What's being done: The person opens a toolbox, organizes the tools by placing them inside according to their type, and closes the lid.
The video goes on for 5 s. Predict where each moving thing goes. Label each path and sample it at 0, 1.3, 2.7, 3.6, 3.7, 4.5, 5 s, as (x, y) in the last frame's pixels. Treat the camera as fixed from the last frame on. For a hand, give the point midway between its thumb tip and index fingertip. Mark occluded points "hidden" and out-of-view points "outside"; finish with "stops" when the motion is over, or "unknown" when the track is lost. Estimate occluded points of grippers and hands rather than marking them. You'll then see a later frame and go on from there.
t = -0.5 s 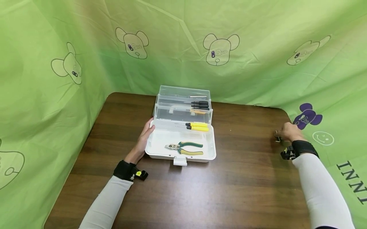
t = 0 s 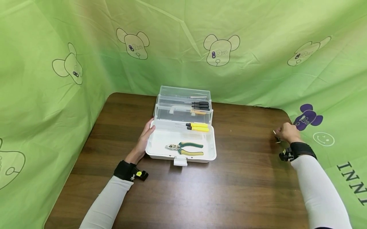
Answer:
small metal hex key: (277, 137) (264, 126) (203, 92) (196, 99) (198, 101) stops
right hand: (285, 136) (267, 124) (210, 92) (203, 97) (202, 95) (218, 91) (218, 96)

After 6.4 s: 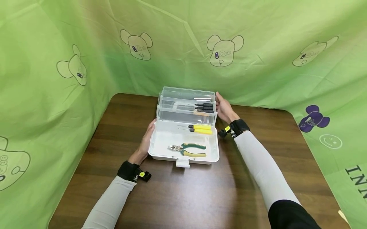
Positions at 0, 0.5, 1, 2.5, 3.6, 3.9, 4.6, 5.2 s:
white plastic toolbox with clear lid: (185, 128) (186, 127) (186, 127) (185, 133) (185, 139) stops
right hand: (217, 93) (223, 86) (223, 85) (219, 111) (213, 148) (213, 149) (193, 180) (186, 169)

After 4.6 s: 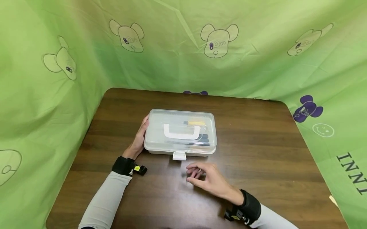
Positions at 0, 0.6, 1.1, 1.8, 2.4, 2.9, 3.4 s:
right hand: (190, 173) (183, 163) (181, 159) (183, 155) (184, 152) stops

